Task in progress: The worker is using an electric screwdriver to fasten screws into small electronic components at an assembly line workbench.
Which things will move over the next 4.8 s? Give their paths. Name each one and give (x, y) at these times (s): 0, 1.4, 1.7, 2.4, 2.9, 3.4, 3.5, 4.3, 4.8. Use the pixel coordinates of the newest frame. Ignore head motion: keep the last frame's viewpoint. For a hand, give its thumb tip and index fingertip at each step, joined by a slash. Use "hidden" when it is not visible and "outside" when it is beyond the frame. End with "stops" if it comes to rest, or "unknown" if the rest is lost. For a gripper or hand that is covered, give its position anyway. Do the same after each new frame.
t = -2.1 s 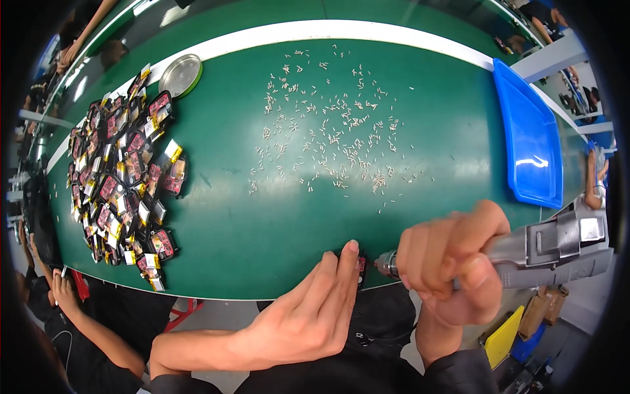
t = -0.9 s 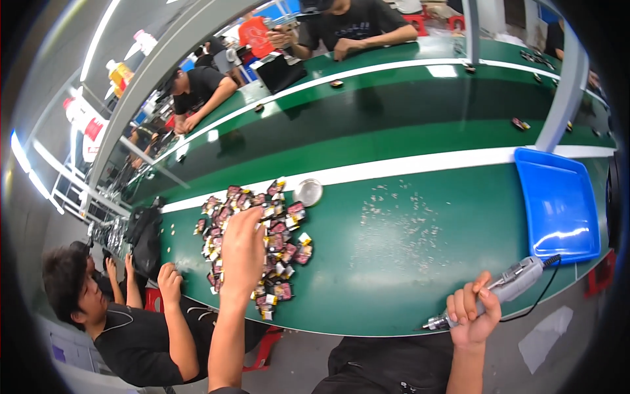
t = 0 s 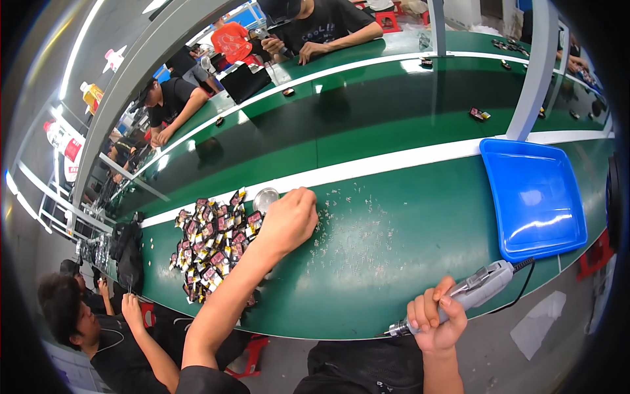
silver electric screwdriver: (465, 295) (448, 339) (461, 324) (490, 290) (502, 278) (475, 308) (470, 317) (404, 345) (429, 335)
small black and pink electronic component: (479, 115) (479, 115) (479, 115) (479, 115) (447, 120) (330, 319) (331, 317) (353, 319) (356, 323)
left hand: (309, 211)/(309, 207) (365, 345)/(363, 349) (376, 338)/(382, 335) (441, 148)/(433, 131) (440, 130)/(443, 115) (321, 331)/(333, 311) (324, 333)/(335, 314) (347, 333)/(353, 320) (338, 343)/(353, 322)
right hand: (446, 298)/(440, 296) (462, 336)/(453, 333) (482, 310)/(473, 310) (478, 284)/(471, 285) (477, 293)/(470, 293) (483, 298)/(478, 298) (477, 307)/(472, 306) (375, 345)/(371, 341) (413, 337)/(407, 338)

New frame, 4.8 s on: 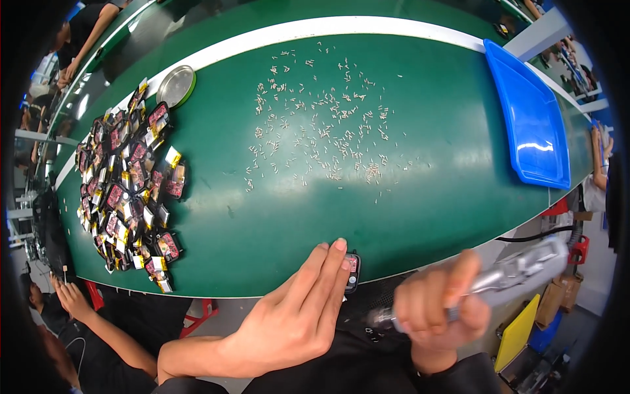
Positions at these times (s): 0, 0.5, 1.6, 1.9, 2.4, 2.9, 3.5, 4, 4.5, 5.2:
silver electric screwdriver: (487, 288) (492, 238) (515, 252) (495, 238) (493, 228) (500, 230) (526, 255) (515, 292) (509, 280) (521, 249)
small black and pink electronic component: (350, 271) (349, 266) (114, 240) hidden hidden hidden hidden hidden hidden hidden
left hand: (317, 297)/(337, 264) (325, 297)/(334, 265) (143, 253)/(126, 217) (83, 197)/(72, 177) (241, 160)/(245, 141) (246, 150)/(246, 143) (343, 280)/(349, 280) (360, 309)/(374, 303) (373, 295)/(380, 291) (388, 237)/(404, 198)
right hand: (464, 293)/(448, 292) (503, 242)/(474, 246) (511, 256)/(498, 254) (480, 238)/(470, 237) (480, 230)/(474, 229) (486, 233)/(481, 231) (518, 250)/(513, 249) (549, 277)/(539, 273) (541, 262)/(536, 264) (541, 230)/(540, 229)

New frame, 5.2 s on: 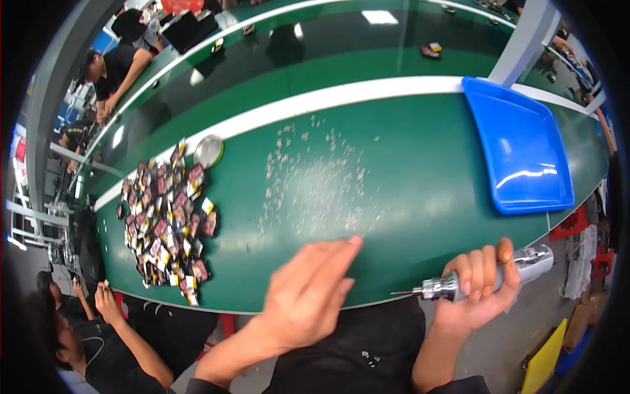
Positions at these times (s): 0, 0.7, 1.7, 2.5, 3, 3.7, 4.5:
silver electric screwdriver: (487, 277) (487, 253) (482, 255) (410, 303) (381, 316) (458, 294) (406, 278)
small black and pink electronic component: (431, 51) (419, 51) (339, 133) (296, 281) (330, 291) (342, 291) (341, 289)
left hand: (347, 267)/(355, 239) (417, 64)/(413, 47) (328, 163)/(345, 125) (291, 287)/(296, 269) (313, 308)/(323, 287) (324, 314)/(335, 289) (327, 310)/(334, 289)
right hand: (511, 256)/(506, 255) (473, 253)/(462, 257) (486, 239)/(481, 243) (395, 304)/(387, 301) (336, 321)/(332, 318) (450, 298)/(437, 299) (357, 294)/(382, 291)

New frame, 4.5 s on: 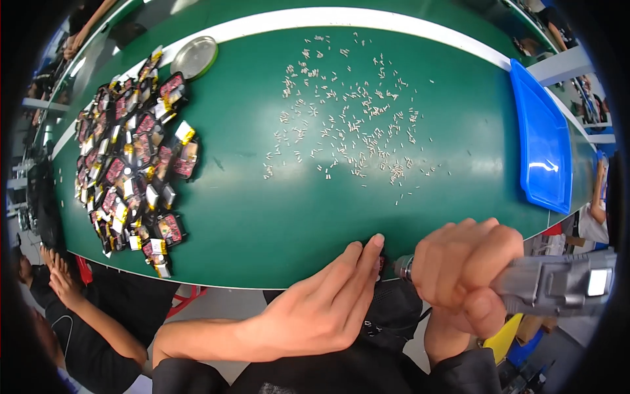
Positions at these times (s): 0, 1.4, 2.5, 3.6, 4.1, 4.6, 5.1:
silver electric screwdriver: (527, 281) (499, 243) (500, 248) (504, 307) (509, 312) (518, 277) (515, 234)
left hand: (348, 287)/(360, 262) (260, 94)/(266, 72) (249, 110)/(250, 108) (364, 321)/(371, 320) (376, 307)/(377, 309) (401, 285)/(403, 281) (464, 54)/(459, 47)
right hand: (473, 302)/(472, 287) (486, 245)/(482, 242) (489, 249)/(483, 250) (535, 298)/(529, 292) (536, 309)/(531, 305) (529, 269)/(525, 268) (508, 220)/(504, 219)

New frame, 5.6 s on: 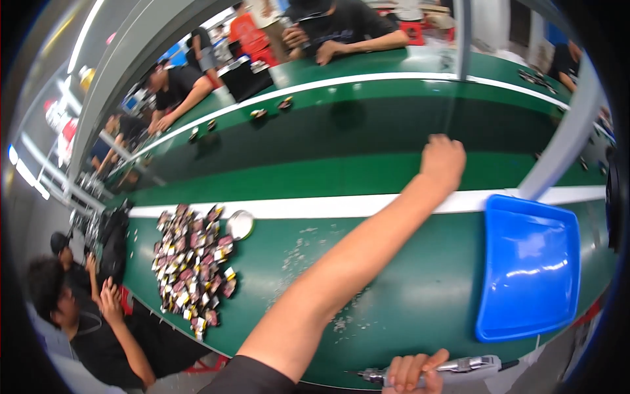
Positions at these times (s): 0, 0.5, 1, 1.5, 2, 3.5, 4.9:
silver electric screwdriver: (443, 372) (439, 372) outside outside outside (292, 385) (410, 372)
small black and pink electronic component: (421, 198) (360, 237) (267, 358) (279, 366) (283, 367) (283, 365) hidden
left hand: (449, 162)/(447, 153) (347, 241)/(368, 223) (273, 363)/(281, 350) (281, 370)/(287, 359) (280, 376)/(288, 362) (281, 377)/(287, 361) (279, 252)/(284, 244)
right hand: (434, 369)/(428, 366) (446, 363)/(439, 364) outside/(372, 392) (306, 390)/(302, 385) (310, 393)/(306, 388) (263, 372)/(285, 375) (392, 372)/(385, 371)

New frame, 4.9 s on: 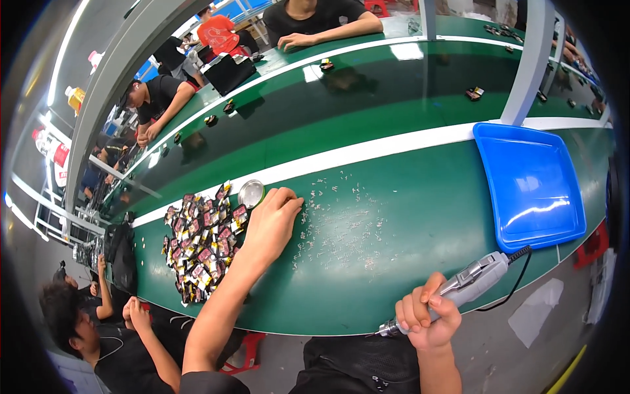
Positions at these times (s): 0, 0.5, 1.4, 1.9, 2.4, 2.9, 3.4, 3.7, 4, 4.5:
silver electric screwdriver: (453, 292) (458, 290) (441, 326) (443, 331) (449, 328) (468, 318) (476, 308) (491, 295) (485, 283) (497, 278)
small black and pink electronic component: (474, 94) (474, 94) (474, 94) (474, 94) (474, 94) (474, 94) (474, 94) (474, 94) (474, 94) (410, 104)
left hand: (297, 210)/(300, 202) (298, 243)/(297, 236) (344, 327)/(344, 326) (350, 340)/(355, 351) (362, 339)/(360, 354) (383, 340)/(379, 340) (389, 337)/(392, 329) (397, 256)/(391, 254) (401, 134)/(401, 129) (415, 106)/(414, 88)
right hand: (436, 296)/(429, 298) (440, 296)/(430, 299) (462, 310)/(450, 312) (472, 316)/(461, 315) (482, 315)/(478, 313) (486, 304)/(478, 305) (486, 293)/(480, 294) (505, 274)/(499, 274) (478, 279)/(470, 279) (475, 285)/(467, 285)

